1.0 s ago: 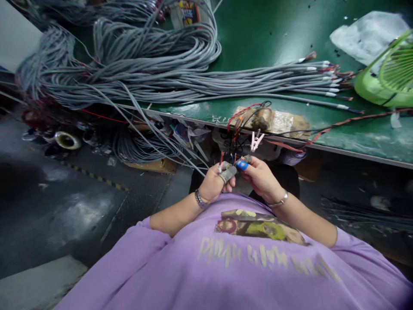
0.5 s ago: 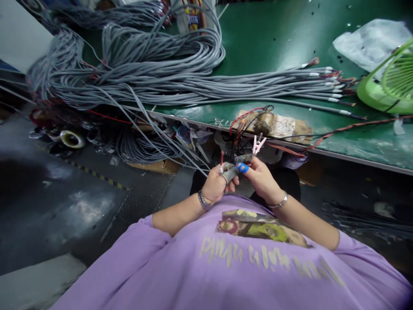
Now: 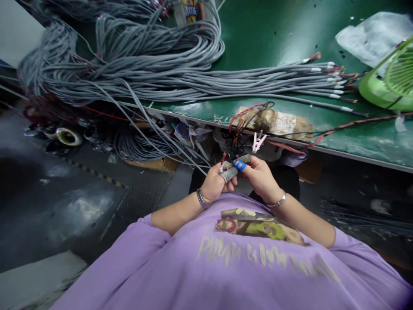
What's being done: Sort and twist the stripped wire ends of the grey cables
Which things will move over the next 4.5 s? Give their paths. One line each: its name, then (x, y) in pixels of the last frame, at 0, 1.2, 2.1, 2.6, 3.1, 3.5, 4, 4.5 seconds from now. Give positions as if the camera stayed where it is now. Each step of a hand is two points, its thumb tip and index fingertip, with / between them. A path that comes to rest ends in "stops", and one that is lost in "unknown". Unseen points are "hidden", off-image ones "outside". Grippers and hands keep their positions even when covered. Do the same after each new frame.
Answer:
bunch of grey cables with stripped wire ends: (227, 168) (228, 169) (227, 167) (225, 165) (227, 168) (226, 168) (221, 163) (239, 159)
left hand: (239, 169)/(232, 176) (238, 170)/(233, 176) (237, 168)/(230, 174) (233, 164)/(230, 170) (236, 168)/(229, 174) (236, 167)/(229, 173) (229, 163)/(223, 168) (250, 163)/(242, 167)
right hand: (235, 163)/(238, 166) (236, 165)/(240, 158) (237, 164)/(242, 168) (236, 167)/(241, 171) (236, 165)/(236, 164) (236, 164)/(239, 168) (255, 154)/(257, 161) (266, 128)/(249, 141)

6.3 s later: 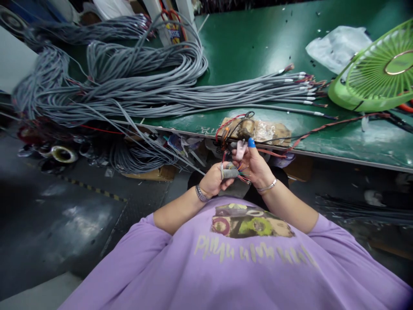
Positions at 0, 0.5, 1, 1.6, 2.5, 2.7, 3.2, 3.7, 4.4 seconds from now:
right hand: (250, 134)/(239, 148) (244, 143)/(237, 150) (243, 142)/(236, 150) (247, 135)/(238, 148) (245, 142)/(239, 151) (246, 141)/(239, 151) (246, 135)/(238, 147) (253, 136)/(239, 149) (249, 143)/(243, 154)

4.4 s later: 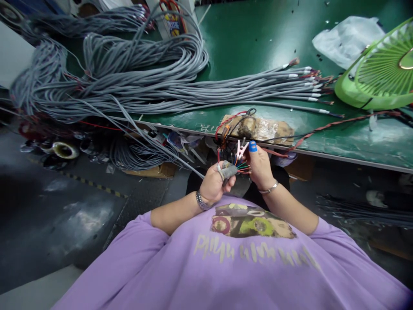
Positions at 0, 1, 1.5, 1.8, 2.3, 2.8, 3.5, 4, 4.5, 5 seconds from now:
bunch of grey cables with stripped wire ends: (226, 167) (223, 170) (224, 166) (224, 166) (225, 167) (220, 167) (225, 166) (227, 168) (226, 169) (228, 176)
left hand: (237, 167)/(230, 173) (233, 170)/(227, 176) (233, 165)/(228, 171) (234, 165)/(228, 170) (235, 166)/(228, 172) (230, 165)/(224, 172) (236, 167)/(229, 170) (237, 168)/(232, 172) (236, 169)/(230, 174) (239, 177)/(232, 181)
right hand: (250, 142)/(243, 153) (254, 134)/(238, 148) (246, 142)/(239, 148) (247, 138)/(239, 147) (249, 136)/(239, 146) (251, 136)/(238, 148) (246, 137)/(239, 147) (244, 137)/(239, 145) (255, 136)/(239, 149) (239, 175)/(239, 172)

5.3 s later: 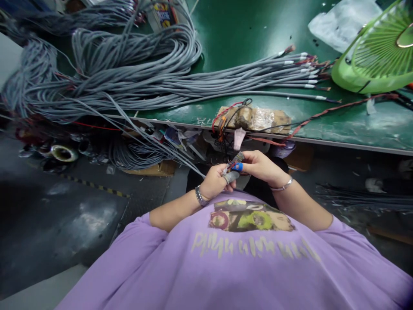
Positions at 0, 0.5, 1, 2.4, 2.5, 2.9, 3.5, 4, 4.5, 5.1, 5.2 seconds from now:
bunch of grey cables with stripped wire ends: (228, 171) (222, 167) (216, 164) (214, 162) (213, 161) (217, 164) (225, 168) (225, 169) (220, 165) stops
left hand: (242, 173)/(234, 176) (233, 166)/(228, 172) (226, 161)/(222, 167) (223, 157)/(219, 165) (222, 156)/(218, 164) (226, 162)/(223, 168) (236, 170)/(230, 173) (236, 170)/(230, 174) (228, 163)/(224, 171) stops
right hand: (233, 168)/(235, 168) (232, 163)/(234, 164) (229, 162)/(233, 164) (225, 158)/(230, 161) (225, 161)/(230, 164) (228, 155)/(227, 156) (232, 159)/(231, 158) (226, 166)/(230, 165) (230, 159)/(232, 162) stops

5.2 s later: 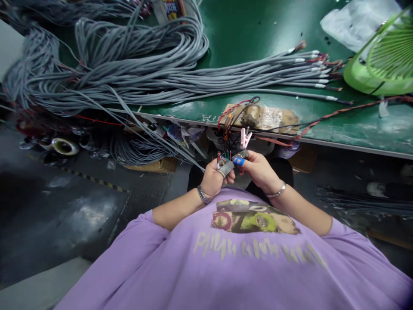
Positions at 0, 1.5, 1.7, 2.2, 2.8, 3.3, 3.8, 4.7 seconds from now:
bunch of grey cables with stripped wire ends: (225, 164) (223, 162) (227, 165) (229, 167) (227, 161) (231, 157) stops
left hand: (234, 162)/(228, 169) (232, 158)/(228, 165) (237, 163)/(230, 169) (241, 168)/(233, 174) (239, 162)/(234, 168) (243, 156)/(237, 162) (243, 158)/(238, 161) (241, 155)/(234, 162)
right hand: (234, 161)/(238, 162) (240, 159)/(241, 159) (239, 158)/(242, 160) (246, 155)/(244, 157) (254, 131)/(243, 147) (255, 121)/(239, 138) (259, 119)/(241, 137) (252, 124)/(241, 140)

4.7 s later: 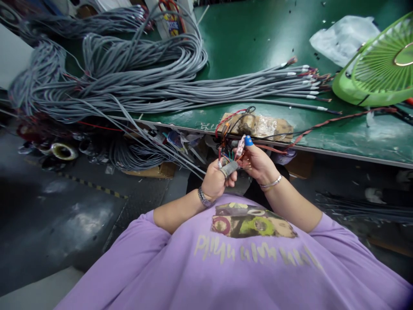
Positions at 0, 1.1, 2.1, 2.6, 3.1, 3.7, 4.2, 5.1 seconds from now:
bunch of grey cables with stripped wire ends: (227, 164) (231, 175) (226, 172) (225, 165) (229, 172) (223, 169) (226, 164) (224, 166)
left hand: (238, 162)/(231, 169) (244, 177)/(237, 180) (236, 171)/(230, 176) (236, 163)/(230, 169) (240, 172)/(234, 175) (234, 167)/(228, 174) (236, 161)/(230, 168) (235, 164)/(229, 170)
right hand: (248, 133)/(238, 147) (236, 170)/(241, 170) (230, 168)/(237, 168) (253, 131)/(238, 149) (238, 165)/(241, 166) (250, 150)/(244, 159) (249, 131)/(239, 146) (252, 132)/(238, 147)

